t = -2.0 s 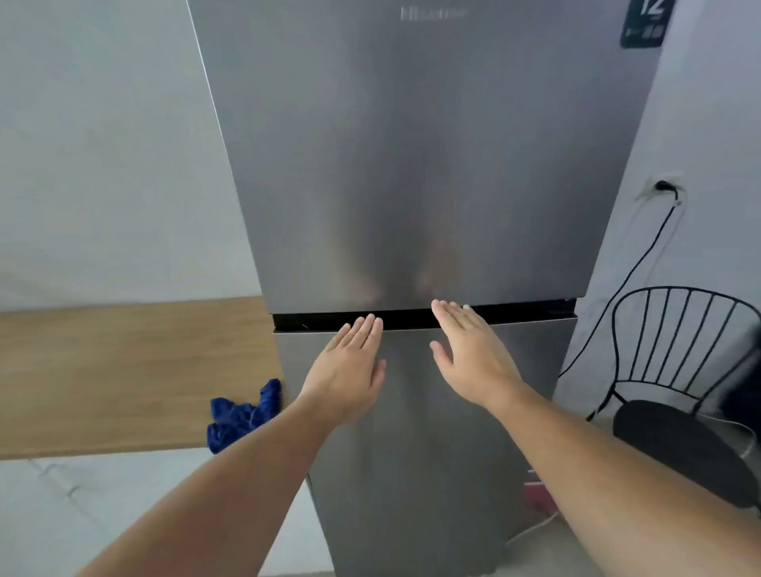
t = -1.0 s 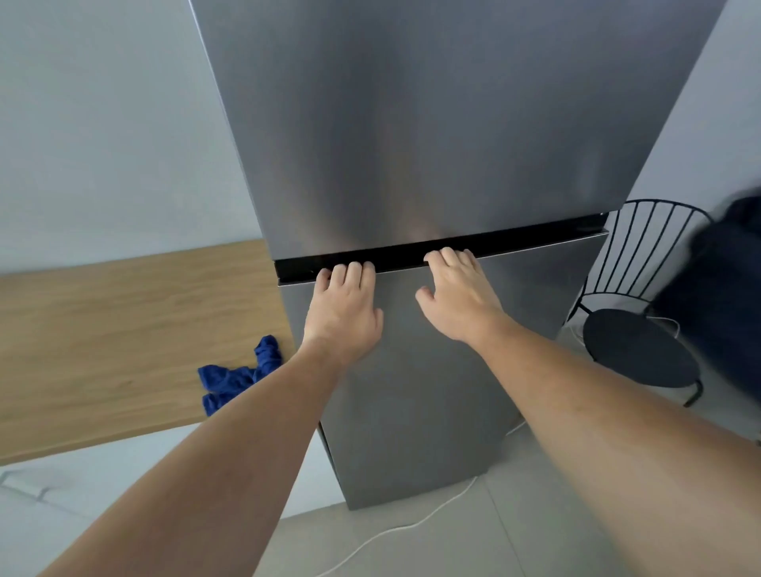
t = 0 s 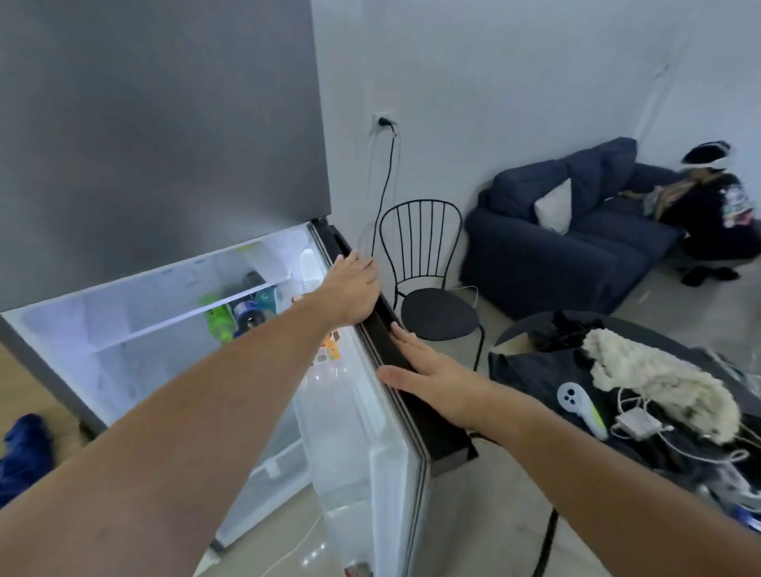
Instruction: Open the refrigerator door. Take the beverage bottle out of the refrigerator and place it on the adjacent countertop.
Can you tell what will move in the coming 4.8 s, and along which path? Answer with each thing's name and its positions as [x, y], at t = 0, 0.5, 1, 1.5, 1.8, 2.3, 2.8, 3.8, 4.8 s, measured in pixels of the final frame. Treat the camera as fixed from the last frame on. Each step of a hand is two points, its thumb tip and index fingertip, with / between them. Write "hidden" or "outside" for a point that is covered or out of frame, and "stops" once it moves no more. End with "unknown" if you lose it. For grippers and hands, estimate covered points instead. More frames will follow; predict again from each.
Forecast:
gray lower refrigerator door: [363, 434] [402, 376] [415, 377] [413, 361] stops
green tea bottle: [219, 319] [219, 319] [219, 319] [219, 319] [219, 319] [219, 319] [213, 314] [211, 350] outside
left hand: [369, 285]/[367, 284] [453, 262]/[444, 270] [478, 242]/[444, 268] [372, 346]/[364, 308] [269, 380]/[260, 346] [203, 347]/[202, 345] [203, 296]/[217, 304] [198, 338]/[207, 341] outside
right hand: [376, 364]/[385, 328] [488, 295]/[520, 323] [500, 280]/[539, 304] [437, 333]/[475, 306] [301, 380]/[310, 348] [217, 356]/[230, 327] [217, 341]/[212, 312] [207, 338]/[206, 330] outside

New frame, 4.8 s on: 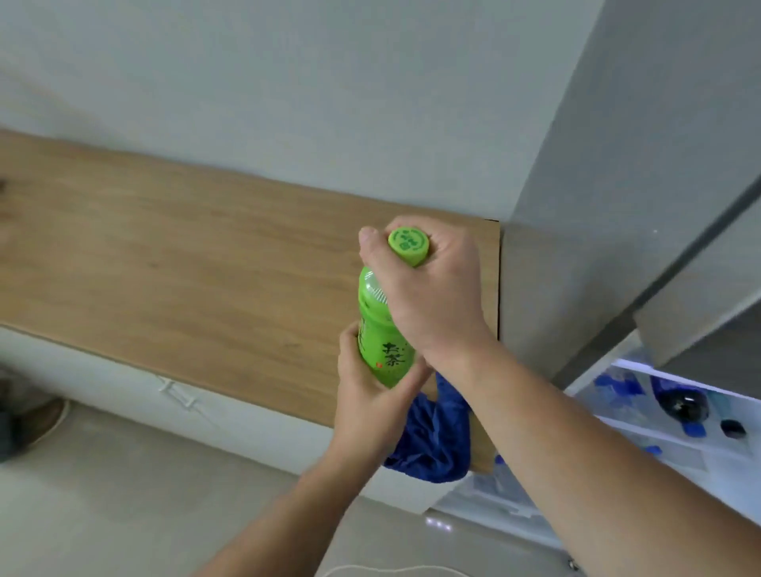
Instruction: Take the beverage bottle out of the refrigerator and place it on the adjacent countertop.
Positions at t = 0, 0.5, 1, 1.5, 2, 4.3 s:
green tea bottle: [388, 321] [368, 284] [373, 289] stops
cola bottle with blue cap: [678, 396] [678, 396] [678, 396] [678, 396] [686, 390] [353, 328]
left hand: [431, 355]/[393, 328] [399, 311]/[374, 295] [379, 348]/[331, 319] outside/[726, 524] [703, 378]/[697, 366] [405, 399]/[372, 358]
right hand: [368, 233]/[393, 277] [351, 235]/[370, 260] [391, 321]/[416, 276] [723, 553]/outside [675, 420]/[733, 406] [315, 260]/[335, 282]

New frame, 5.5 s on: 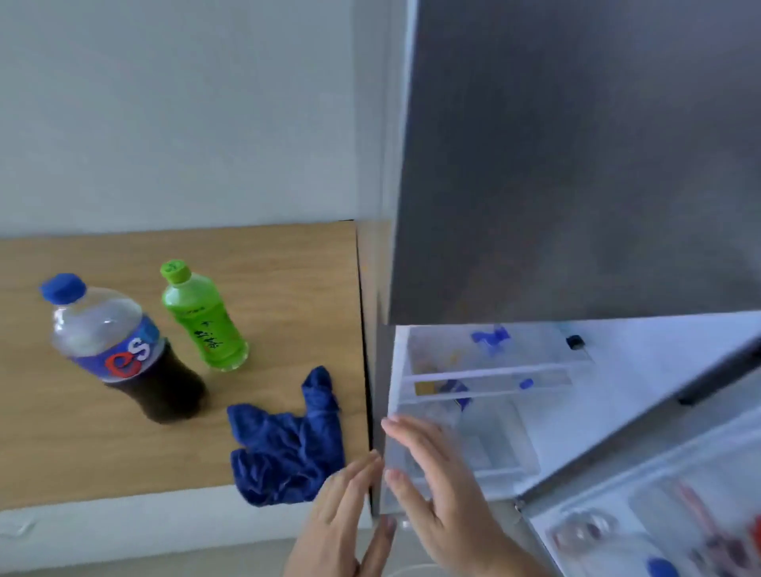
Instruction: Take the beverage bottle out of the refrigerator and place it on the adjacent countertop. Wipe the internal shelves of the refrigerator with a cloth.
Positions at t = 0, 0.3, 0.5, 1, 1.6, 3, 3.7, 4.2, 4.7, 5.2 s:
glass bottle of blue drink with black cap: [571, 335] [571, 335] [571, 335] [571, 335] [586, 331] [205, 524] [21, 402] [44, 399] stops
dark blue cloth: [288, 446] [288, 446] [288, 446] [288, 446] [288, 446] [288, 446] [288, 446] [288, 446] [297, 445] [375, 493]
left hand: [391, 513]/[385, 456] [515, 444]/[519, 392] [520, 389]/[523, 352] [542, 326]/[540, 299] [537, 338]/[548, 301] [352, 486]/[300, 419] [114, 423]/[74, 406] [172, 478]/[138, 439] [302, 490]/[273, 408] [334, 558]/[357, 486]
right hand: [392, 459]/[384, 420] [533, 417]/[528, 386] [561, 389]/[564, 363] [548, 341]/[568, 315] [570, 365]/[579, 343] [109, 432]/[148, 419] outside [143, 432]/[131, 373] [293, 485]/[291, 407] [384, 537]/[378, 486]

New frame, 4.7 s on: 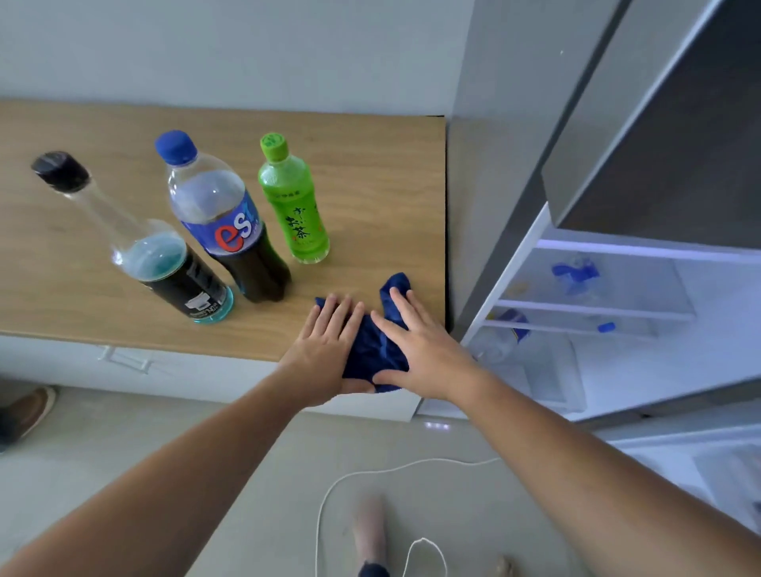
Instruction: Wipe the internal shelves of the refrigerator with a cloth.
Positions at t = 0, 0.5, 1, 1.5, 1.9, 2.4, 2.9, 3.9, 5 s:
dark blue cloth: [373, 343] [448, 400] [635, 317] [619, 290] [612, 283] [624, 316] [619, 284] [479, 238] [598, 279]
left hand: [379, 383]/[354, 306] [402, 442]/[430, 389] [583, 324]/[614, 285] [591, 296]/[563, 260] [535, 302]/[500, 266] [519, 304]/[479, 269] [520, 307]/[478, 273] [519, 301]/[479, 267] [524, 302]/[477, 272]
right hand: [372, 377]/[375, 307] [453, 437]/[449, 394] [637, 329]/[638, 307] [635, 301]/[648, 272] [626, 296]/[624, 280] [601, 297]/[622, 301] [615, 285]/[632, 268] [484, 244]/[471, 231] [589, 284]/[582, 276]

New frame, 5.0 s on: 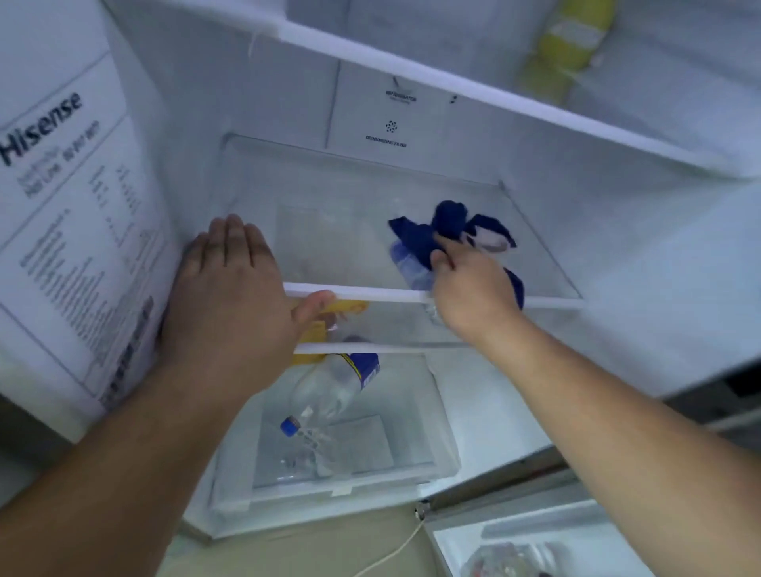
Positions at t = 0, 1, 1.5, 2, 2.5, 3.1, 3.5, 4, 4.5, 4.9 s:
dark blue cloth: [454, 244] [277, 152] [356, 234] [497, 214] [362, 225] [389, 244] [397, 384] hidden hidden hidden
left hand: [327, 285]/[237, 236] [327, 281]/[244, 223] [324, 289]/[249, 226] [324, 290]/[241, 227] [337, 290]/[248, 222] [400, 276]/[371, 254] [443, 430]/[375, 401] unknown
right hand: [443, 254]/[431, 247] [306, 172]/[292, 152] [335, 255]/[320, 233] [508, 240]/[504, 222] [381, 238]/[360, 208] [444, 274]/[429, 261] [510, 430]/[492, 398] unknown

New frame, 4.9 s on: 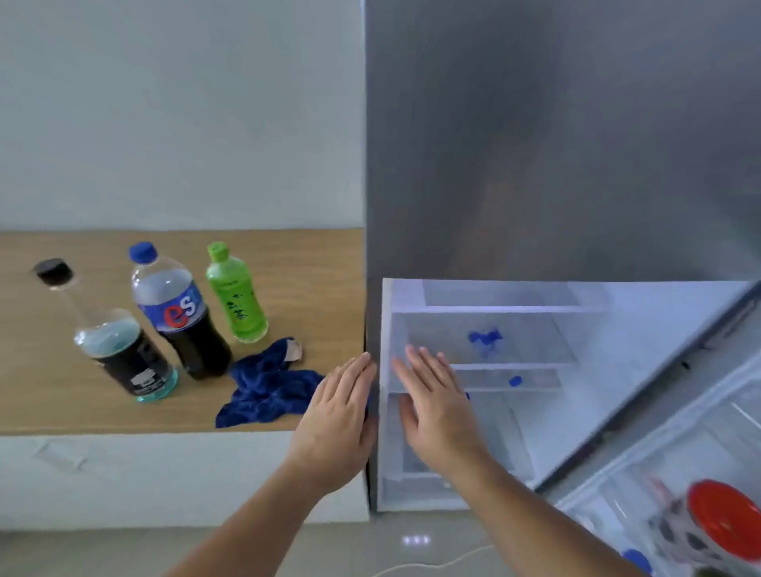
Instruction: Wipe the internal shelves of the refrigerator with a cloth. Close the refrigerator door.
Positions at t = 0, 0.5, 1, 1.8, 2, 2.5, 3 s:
gray lower refrigerator door: [684, 488] [684, 488] outside outside outside outside [559, 461]
left hand: [374, 416]/[370, 369] outside outside outside outside [585, 483]/[565, 383] [458, 352]/[464, 289]
right hand: [404, 397]/[398, 360] outside unknown

